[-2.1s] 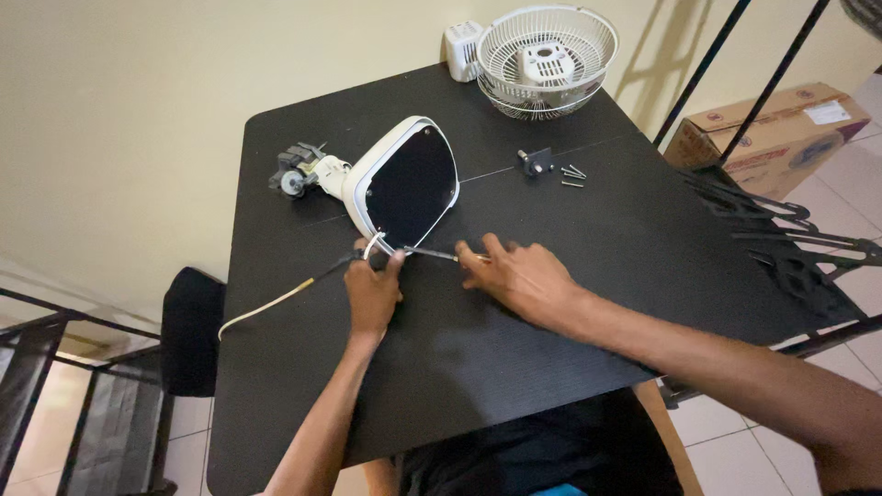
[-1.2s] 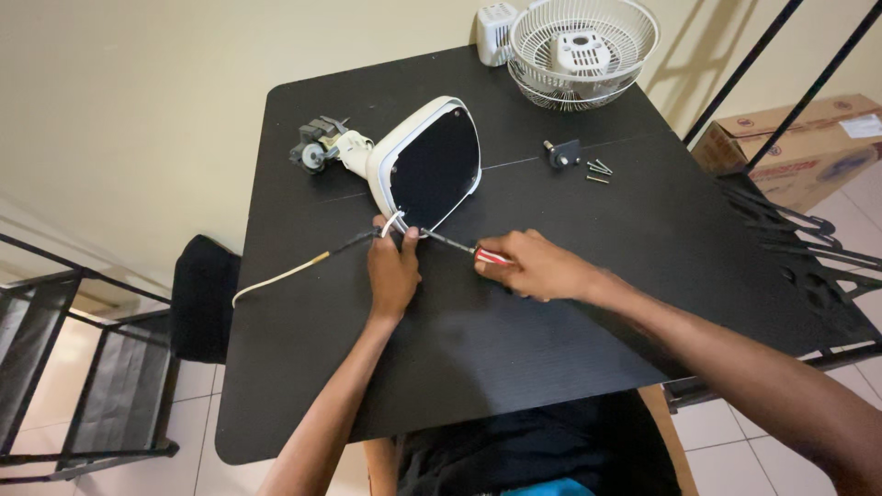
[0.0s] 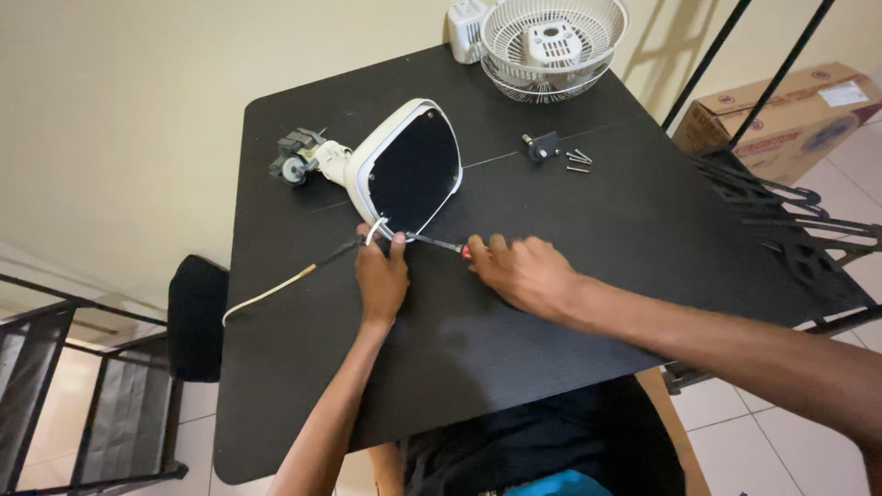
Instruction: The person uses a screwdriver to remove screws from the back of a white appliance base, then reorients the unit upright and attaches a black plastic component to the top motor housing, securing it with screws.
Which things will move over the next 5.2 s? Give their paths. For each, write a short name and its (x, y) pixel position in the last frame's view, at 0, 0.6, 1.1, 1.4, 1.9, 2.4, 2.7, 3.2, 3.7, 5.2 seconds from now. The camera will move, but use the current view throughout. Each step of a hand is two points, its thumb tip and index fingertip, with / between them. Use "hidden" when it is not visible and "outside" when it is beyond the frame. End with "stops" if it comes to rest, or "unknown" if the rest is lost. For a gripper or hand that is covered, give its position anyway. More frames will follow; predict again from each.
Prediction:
right hand: (475, 269)/(482, 240) (461, 255)/(467, 281) (489, 267)/(474, 237) (475, 263)/(476, 237) (467, 249)/(464, 275) (480, 255)/(472, 234) (462, 260)/(475, 247) (460, 247)/(467, 275) (487, 267)/(468, 238) (464, 260)/(474, 247)

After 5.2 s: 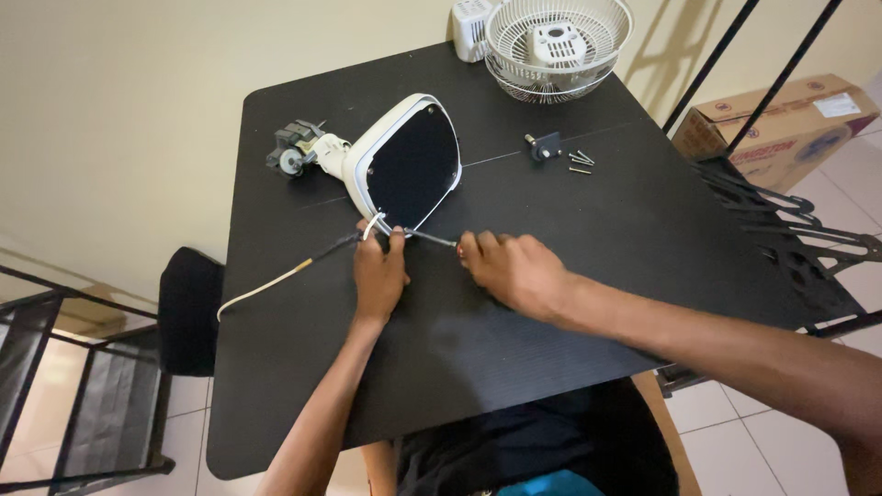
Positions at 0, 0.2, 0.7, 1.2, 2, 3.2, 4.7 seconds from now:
white desk fan body with motor: (397, 163) (395, 164) (393, 164) (395, 164) (393, 164) (364, 172) (365, 167)
screwdriver with stars-and-stripes handle: (460, 248) (467, 250) (472, 251) (466, 248) (488, 249) (512, 198) (500, 203)
left hand: (398, 229)/(391, 225) (397, 230)/(388, 223) (397, 228)/(385, 219) (398, 228)/(385, 217) (403, 227)/(383, 216) (428, 178)/(436, 114) (425, 178)/(439, 115)
right hand: (465, 258)/(475, 245) (466, 249)/(472, 264) (471, 277)/(475, 243) (460, 254)/(479, 257) (499, 266)/(491, 246) (521, 217)/(516, 190) (505, 215)/(515, 197)

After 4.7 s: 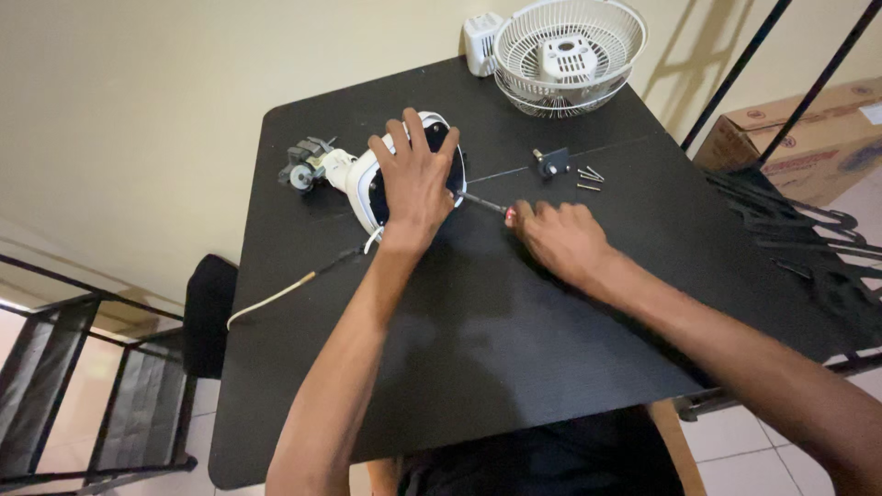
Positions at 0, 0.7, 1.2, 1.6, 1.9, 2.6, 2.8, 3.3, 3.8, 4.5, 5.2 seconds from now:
white desk fan body with motor: (378, 179) (365, 181) (412, 190) (434, 215) (437, 215) (446, 213) (445, 212) (439, 212) (438, 204) (437, 212) (436, 213)
screwdriver with stars-and-stripes handle: (511, 215) (513, 215) (527, 192) (544, 191) (543, 191) (526, 183) (530, 183) (542, 181) (512, 247) (509, 251) (487, 272)
left hand: (436, 190)/(450, 128) (437, 183)/(441, 103) (426, 147)/(404, 129) (450, 171)/(428, 145) (454, 167)/(428, 151) (460, 165)/(432, 151) (460, 164)/(431, 147) (451, 152)/(436, 118) (409, 183)/(425, 164) (407, 193)/(422, 171) (406, 194)/(421, 169)
right hand: (516, 227)/(527, 209) (507, 221)/(517, 217) (532, 214)/(527, 175) (550, 215)/(543, 176) (553, 215)/(547, 179) (538, 206)/(549, 178) (533, 204)/(545, 171) (543, 199)/(550, 181) (516, 271)/(504, 228) (515, 277)/(505, 229) (519, 280)/(469, 257)

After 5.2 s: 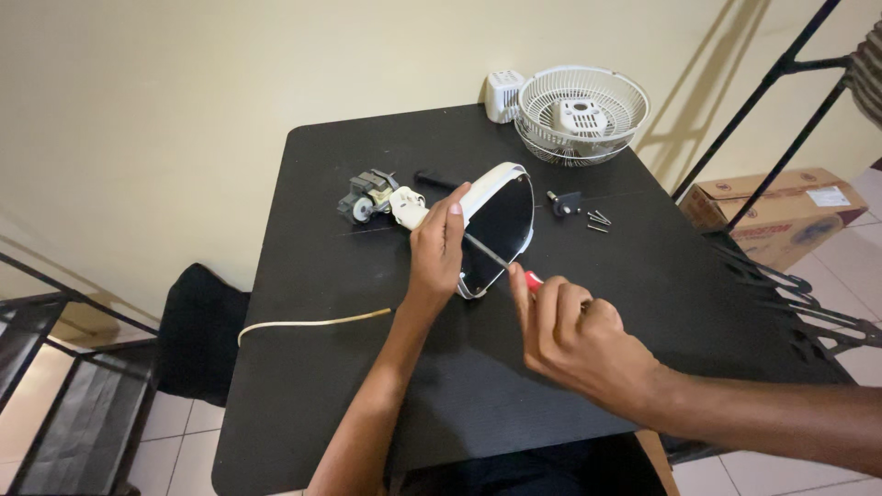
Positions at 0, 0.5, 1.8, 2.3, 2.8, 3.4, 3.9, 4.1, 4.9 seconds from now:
screwdriver with stars-and-stripes handle: (531, 280) (519, 268) (520, 252) (544, 267) (520, 246) (541, 299) (536, 271) (511, 253) (524, 257)
right hand: (560, 289)/(515, 264) (535, 302)/(529, 253) (564, 262)/(556, 237) (519, 246)/(528, 289) (573, 279)/(544, 240) (514, 269)/(502, 299) (514, 309)/(512, 238) (559, 295)/(529, 246) (526, 262)/(533, 264)

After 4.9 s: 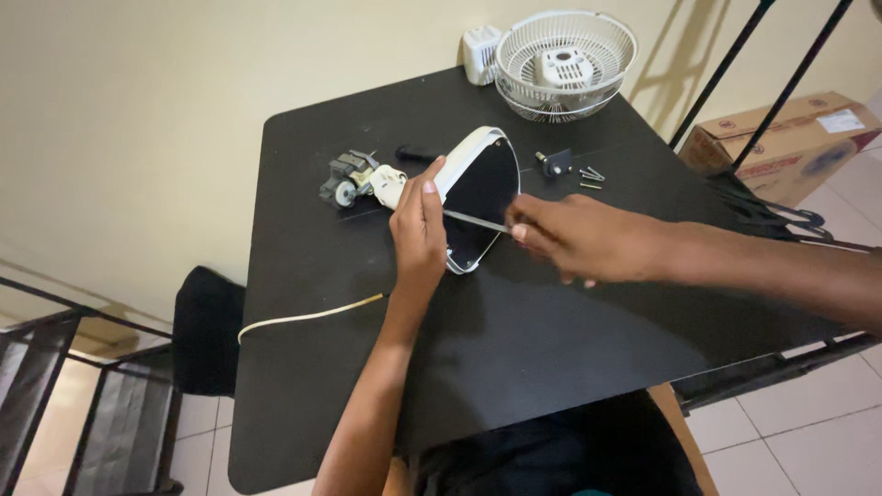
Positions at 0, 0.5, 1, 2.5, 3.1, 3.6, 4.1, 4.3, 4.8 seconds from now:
screwdriver with stars-and-stripes handle: (510, 231) (502, 223) (517, 233) (499, 219) (503, 231) (518, 250) (498, 228) (513, 245) (558, 246)
left hand: (425, 182)/(441, 159) (424, 182)/(440, 160) (423, 183)/(440, 160) (422, 185)/(438, 161) (420, 183)/(436, 159) (423, 180)/(437, 156) (420, 182)/(437, 159) (417, 184)/(434, 160) (449, 187)/(431, 159)
right hand: (512, 237)/(521, 237) (571, 237)/(505, 203) (523, 240)/(537, 255) (545, 245)/(518, 207) (505, 237)/(525, 251) (502, 303)/(468, 221) (553, 247)/(526, 212) (509, 238)/(531, 264) (560, 267)/(552, 238)

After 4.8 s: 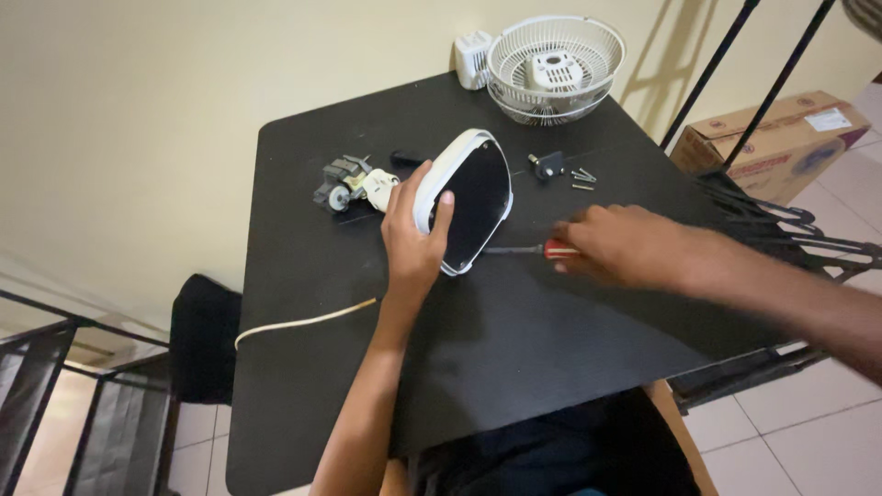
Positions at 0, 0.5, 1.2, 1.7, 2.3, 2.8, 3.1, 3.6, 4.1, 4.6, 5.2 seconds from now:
white desk fan body with motor: (449, 197) (453, 192) (441, 200) (436, 188) (439, 180) (437, 187) (436, 196) (447, 211) (442, 222) (440, 226) (436, 231)
screwdriver with stars-and-stripes handle: (555, 249) (562, 241) (607, 215) stops
left hand: (445, 192)/(427, 164) (466, 222)/(421, 178) (458, 229)/(420, 181) (445, 227)/(431, 188) (413, 221)/(416, 191) (434, 156)/(392, 129) (441, 115)/(432, 124) (440, 120)/(433, 135) (417, 150)/(434, 139) (408, 169)/(432, 168) (391, 164)/(391, 129)
right hand: (559, 270)/(550, 241) (567, 258)/(582, 230) (477, 206)/(441, 153) (479, 213)/(461, 166) (472, 229)/(457, 180) (470, 226)/(452, 188) (468, 262)/(454, 211) (496, 292)/(464, 211) (496, 264)/(479, 208) (516, 241)/(513, 204) (490, 187)/(483, 137)

